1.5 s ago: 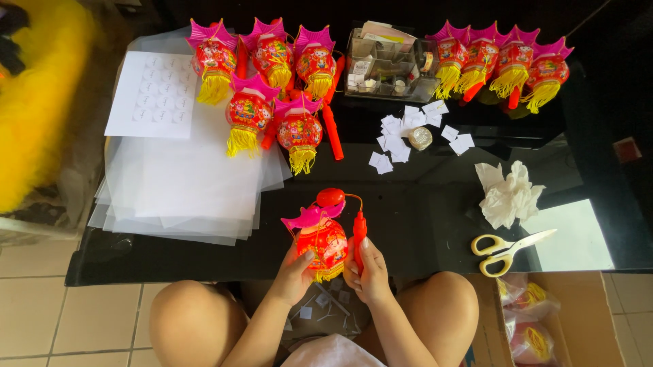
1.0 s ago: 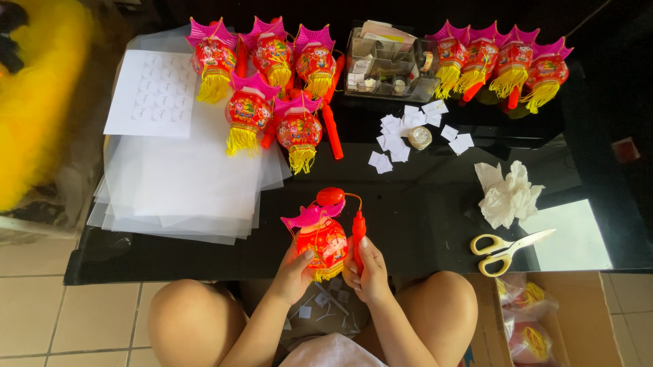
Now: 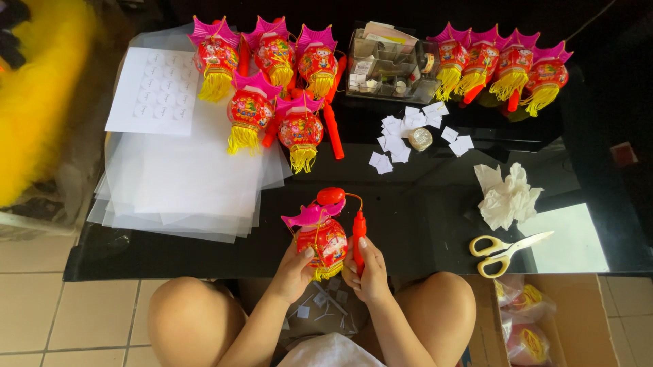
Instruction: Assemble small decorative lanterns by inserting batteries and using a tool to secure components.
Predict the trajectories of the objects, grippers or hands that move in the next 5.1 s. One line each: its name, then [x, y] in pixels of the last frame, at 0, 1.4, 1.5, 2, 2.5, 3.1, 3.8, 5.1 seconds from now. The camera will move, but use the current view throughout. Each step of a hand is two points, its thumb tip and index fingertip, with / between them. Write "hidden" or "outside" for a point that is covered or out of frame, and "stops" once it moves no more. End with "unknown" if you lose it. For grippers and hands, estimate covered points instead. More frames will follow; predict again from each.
red plastic lantern handle: [359, 236] [359, 264] [358, 265] [355, 253] [356, 244] [360, 239] [362, 236] [372, 257]
left hand: [313, 250]/[321, 224] [353, 241]/[363, 232] [355, 242]/[363, 233] [351, 234]/[354, 227] [342, 226]/[344, 218] [338, 220]/[344, 212] [340, 213]/[347, 205] [323, 208]/[337, 212]
right hand: [360, 239]/[350, 254] [365, 258]/[344, 275] [364, 260]/[347, 276] [359, 260]/[348, 257] [373, 254]/[359, 247] [384, 249]/[369, 250] [379, 248]/[368, 257] [368, 262]/[376, 257]

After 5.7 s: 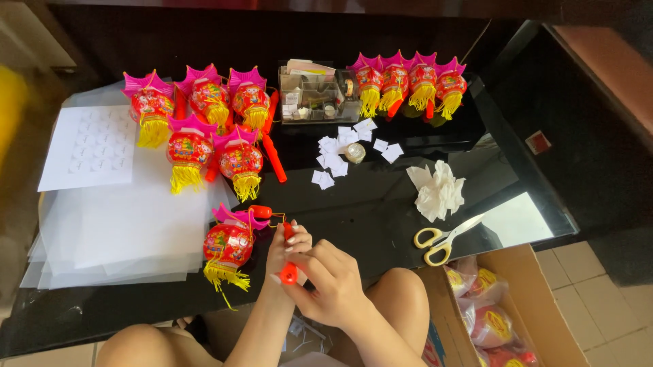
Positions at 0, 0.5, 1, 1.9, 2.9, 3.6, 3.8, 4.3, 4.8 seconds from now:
red plastic lantern handle: [290, 273] [320, 258] [319, 255] [328, 239] [367, 199] [320, 255] [317, 256] [320, 255] [312, 261]
pair of blue and white batteries: hidden [289, 246] [295, 258] [312, 236] [345, 199] [337, 200] stops
left hand: [281, 224]/[293, 225] [271, 223]/[285, 228] [276, 237]/[295, 234] [274, 227]/[287, 228] [291, 232]/[293, 229] [289, 231]/[295, 230] [290, 233]/[296, 232] [295, 240]/[297, 230] [289, 247]/[289, 236]
right hand: [282, 270]/[291, 261] [299, 262]/[305, 251] [301, 255]/[302, 252] [315, 248]/[321, 247] [353, 199]/[363, 192] [316, 264]/[325, 255] [311, 263]/[319, 254] [330, 256]/[329, 258] [326, 268]/[322, 271]

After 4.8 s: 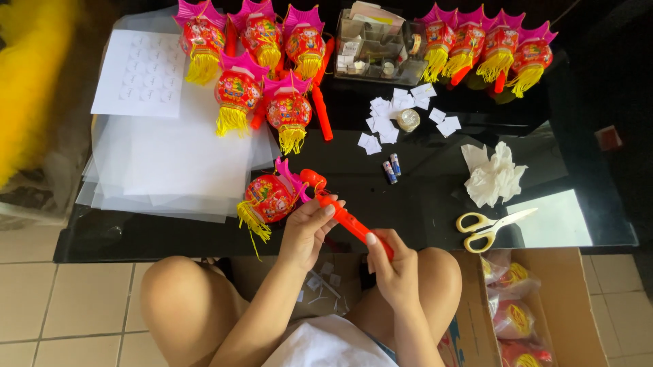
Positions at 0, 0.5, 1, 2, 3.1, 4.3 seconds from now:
red lantern with pink top and yellow tassel: [271, 198] [271, 198] [271, 198] [271, 198] [271, 198] [159, 116]
red plastic lantern handle: [355, 226] [353, 227] [349, 231] [353, 236] [356, 247] [193, 85]
left hand: [332, 208]/[333, 197] [331, 208]/[335, 197] [331, 215]/[334, 200] [329, 214]/[328, 200] [342, 234]/[342, 213] [186, 127]/[142, 121]
right hand: [371, 237]/[365, 239] [374, 241]/[364, 250] [374, 244]/[359, 266] [357, 252]/[366, 243] [377, 257]/[365, 250] [202, 110]/[210, 92]

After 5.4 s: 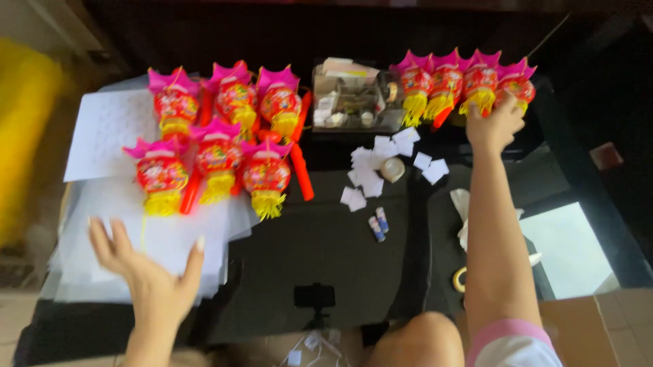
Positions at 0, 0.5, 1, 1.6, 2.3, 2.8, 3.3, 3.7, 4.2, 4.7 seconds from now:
red lantern with pink top and yellow tassel: [515, 90] [504, 85] [519, 86] [542, 156] outside [331, 358] [335, 359] [343, 365] outside outside
crumpled white tissue: [462, 216] [462, 216] [462, 216] [462, 216] [479, 211] [474, 203] [376, 335] [380, 352] [394, 347] [389, 361]
right hand: [475, 104]/[502, 95] [505, 74]/[533, 66] [513, 84]/[535, 85] [557, 169]/[575, 147] [452, 220]/[487, 199] [488, 207]/[487, 200] outside/[373, 339] outside outside outside

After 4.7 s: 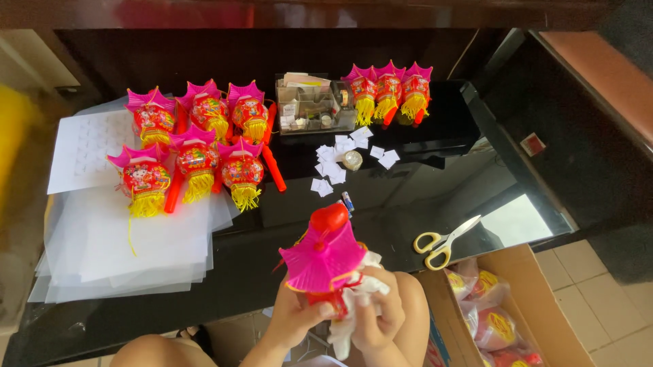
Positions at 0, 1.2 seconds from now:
left hand: [332, 304]/[333, 279] [314, 294]/[327, 269]

